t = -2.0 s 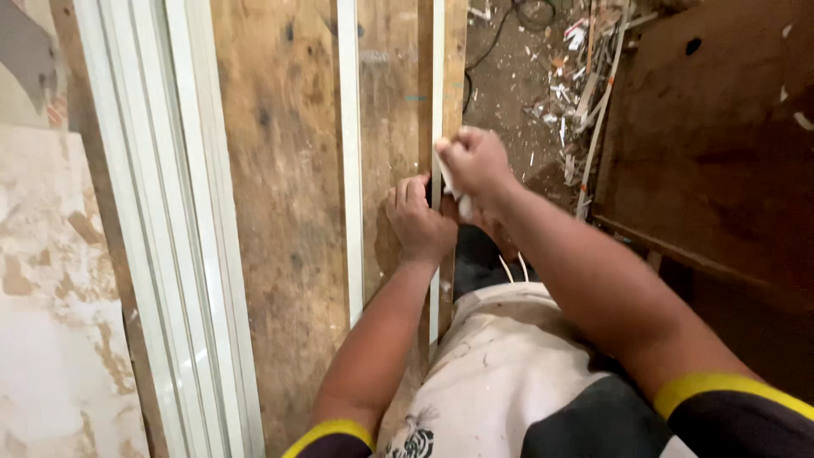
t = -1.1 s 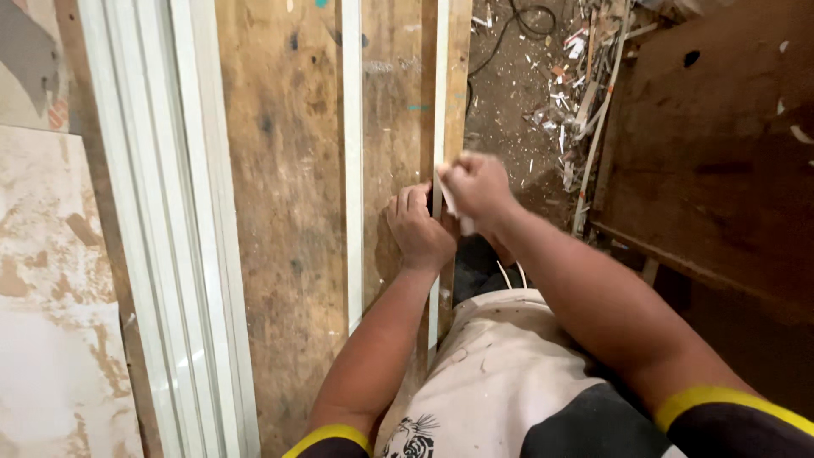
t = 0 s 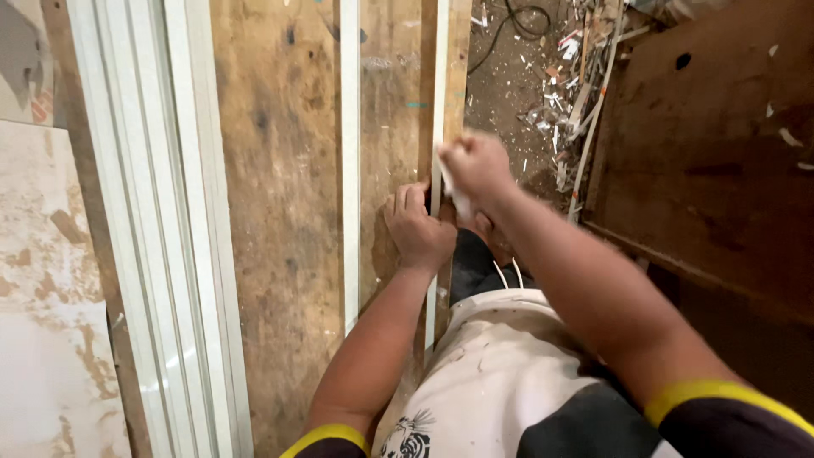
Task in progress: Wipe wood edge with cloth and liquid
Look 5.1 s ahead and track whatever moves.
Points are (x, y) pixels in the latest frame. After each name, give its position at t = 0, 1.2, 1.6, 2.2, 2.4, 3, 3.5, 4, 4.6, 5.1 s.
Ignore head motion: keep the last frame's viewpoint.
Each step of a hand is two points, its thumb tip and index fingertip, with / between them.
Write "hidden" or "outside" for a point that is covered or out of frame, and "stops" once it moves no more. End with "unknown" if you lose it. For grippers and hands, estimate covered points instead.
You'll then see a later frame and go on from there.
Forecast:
white cloth: (453, 187) (449, 165) (448, 157) (452, 169) (453, 142) (451, 168) (451, 134) (454, 69) (457, 88) (476, 123)
long white wood strip: (439, 118) (444, 101) (448, 92) (449, 96) (450, 97) (447, 92) (446, 67) (448, 63) (451, 39) (486, 31)
left hand: (449, 202)/(431, 188) (450, 199)/(435, 192) (448, 199)/(434, 192) (442, 200)/(434, 189) (442, 201)/(434, 188) (444, 205)/(433, 191) (439, 193)/(432, 187) (448, 183)/(432, 179) (449, 180)/(434, 177) (467, 228)/(459, 229)
right hand: (438, 155)/(445, 172) (442, 138)/(448, 147) (444, 128)/(446, 142) (439, 129)/(446, 143) (441, 102)/(450, 116) (438, 127)/(443, 140) (444, 91)/(447, 110) (451, 26)/(457, 37) (440, 30)/(447, 46) (454, 73)/(465, 86)

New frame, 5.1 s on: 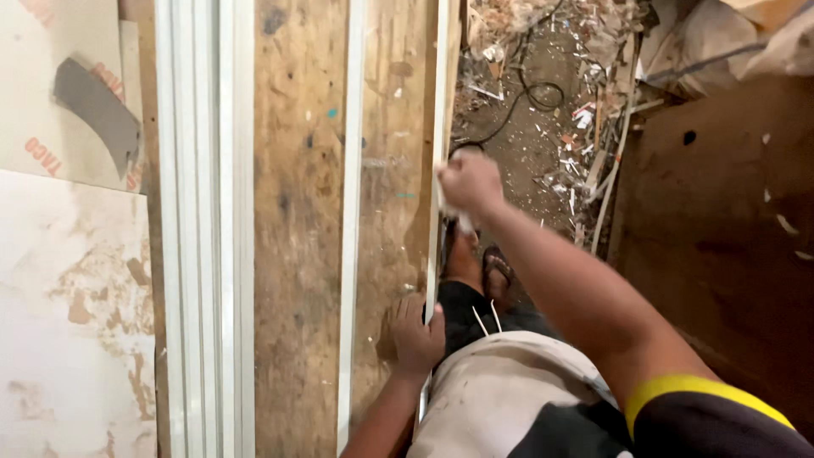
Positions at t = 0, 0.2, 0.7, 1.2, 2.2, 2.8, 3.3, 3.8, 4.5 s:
white cloth: (453, 211) (449, 233) (451, 224) (447, 263) (556, 372) (553, 348) (548, 357) (537, 368) (552, 360)
long white wood strip: (438, 159) (436, 172) (429, 165) (430, 192) (443, 176) (446, 161) (464, 234) stops
left hand: (439, 303)/(434, 302) (435, 315)/(429, 304) (438, 312)/(428, 305) (436, 318)/(427, 313) (439, 309)/(414, 287) (439, 301)/(418, 285) (501, 346)/(486, 317) (530, 361)/(525, 351) (508, 355)/(509, 352)
right hand: (432, 173)/(445, 180) (434, 190)/(439, 201) (435, 181)/(448, 196) (440, 231)/(447, 239) (544, 367)/(542, 352) (551, 335)/(545, 328) (535, 357)/(550, 338) (544, 354)/(538, 341) (546, 360)/(539, 354)

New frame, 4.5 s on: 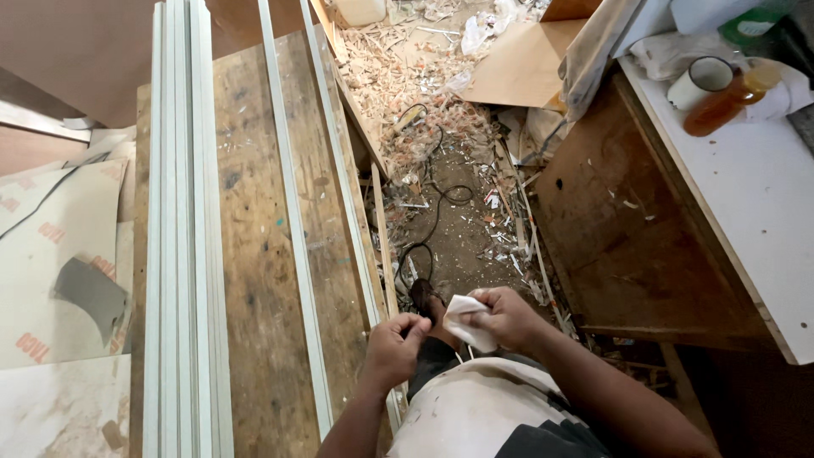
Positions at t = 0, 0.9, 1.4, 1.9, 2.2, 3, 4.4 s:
white cloth: (467, 322) (462, 334) (454, 332) (444, 331) (438, 331) (412, 343) (376, 313)
long white wood strip: (348, 210) (348, 210) (348, 210) (348, 210) (348, 210) (348, 210) (348, 261)
left hand: (430, 327)/(434, 329) (445, 337)/(448, 330) (440, 344)/(432, 311) (431, 336)/(432, 325) (417, 329)/(417, 309) (409, 340)/(407, 330) (380, 323)/(358, 311)
right hand: (461, 323)/(457, 322) (451, 333)/(445, 322) (452, 329)/(451, 324) (452, 326)/(447, 321) (451, 326)/(449, 325) (425, 333)/(423, 320) (367, 306)/(371, 306)

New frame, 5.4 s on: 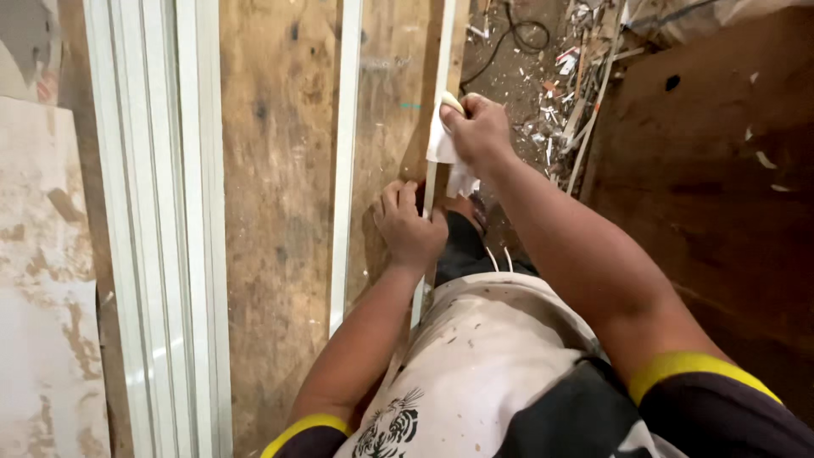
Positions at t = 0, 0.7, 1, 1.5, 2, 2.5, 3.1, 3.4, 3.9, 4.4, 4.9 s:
white cloth: (446, 144) (487, 198) (479, 213) (490, 216) (480, 221) (477, 165) (441, 173) (438, 156) (442, 177) (440, 163) (447, 125)
long white wood strip: (440, 95) (451, 111) (451, 111) (451, 111) (451, 111) (443, 75) (436, 112) (433, 109) (435, 114) (431, 110) (433, 106)
left hand: (438, 204)/(419, 187) (487, 219)/(464, 190) (480, 221)/(462, 231) (464, 213)/(458, 202) (476, 221)/(469, 204) (446, 208)/(415, 191) (428, 208)/(420, 189) (437, 207)/(424, 196) (425, 206)/(421, 194) stops
right hand: (439, 118)/(449, 129) (490, 190)/(492, 179) (516, 191)/(534, 154) (492, 213)/(490, 202) (478, 226)/(481, 221) (466, 173)/(471, 148) (446, 178)/(447, 168) (437, 171)/(440, 163) (446, 175)/(450, 175) (444, 172)/(447, 169) (445, 141)/(449, 136)

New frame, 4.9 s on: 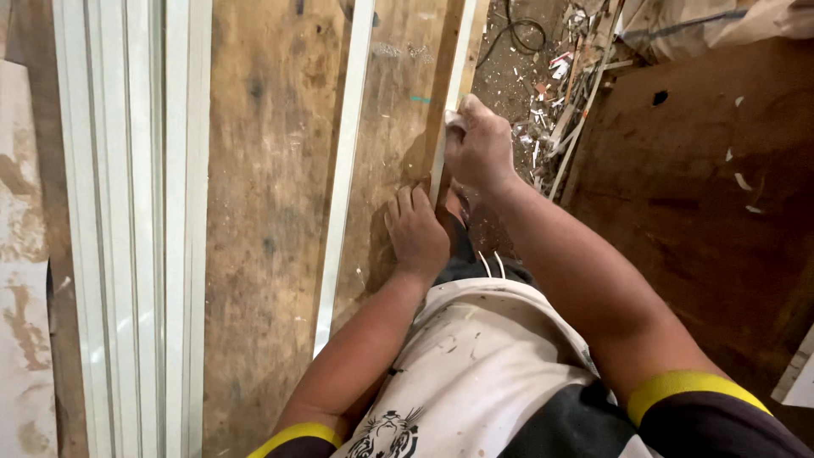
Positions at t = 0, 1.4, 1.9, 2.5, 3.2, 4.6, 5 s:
white cloth: (454, 122) (451, 135) (442, 173) (457, 77) hidden (547, 290) (543, 266)
long white wood strip: (452, 104) (453, 94) (451, 98) (449, 93) (454, 81) (639, 12) (639, 12)
left hand: (426, 204)/(426, 192) (426, 206)/(426, 190) (422, 208)/(424, 191) (435, 196)/(424, 182) (437, 203)/(421, 184) (586, 294)/(561, 232) (549, 248)/(550, 244)
right hand: (450, 139)/(455, 134) (449, 144)/(455, 144) (446, 181)/(452, 176) (486, 95)/(470, 98) (480, 8)/(487, 8) (548, 245)/(544, 226) (568, 234)/(568, 232)

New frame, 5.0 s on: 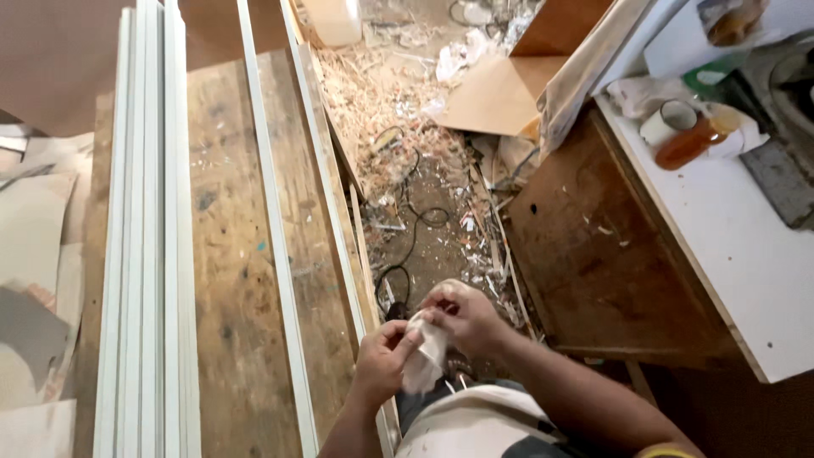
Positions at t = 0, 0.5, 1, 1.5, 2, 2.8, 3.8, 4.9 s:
white cloth: (425, 351) (420, 335) (426, 337) (422, 348) (381, 318) (356, 300) (354, 296) (363, 322)
long white wood strip: (336, 229) (336, 229) (336, 229) (336, 229) (298, 225) (279, 221) (289, 221) (289, 217)
left hand: (422, 337)/(425, 335) (402, 330)/(395, 322) (417, 341)/(419, 336) (406, 344)/(404, 346) (368, 342)/(350, 335) (365, 349)/(354, 344) (364, 357)/(351, 343) (366, 349)/(354, 343)
right hand: (425, 321)/(424, 320) (423, 317)/(416, 312) (418, 343)/(410, 336) (406, 346)/(414, 341) (367, 318)/(371, 318) (347, 302)/(353, 308) (352, 289)/(360, 302) (362, 311)/(370, 327)

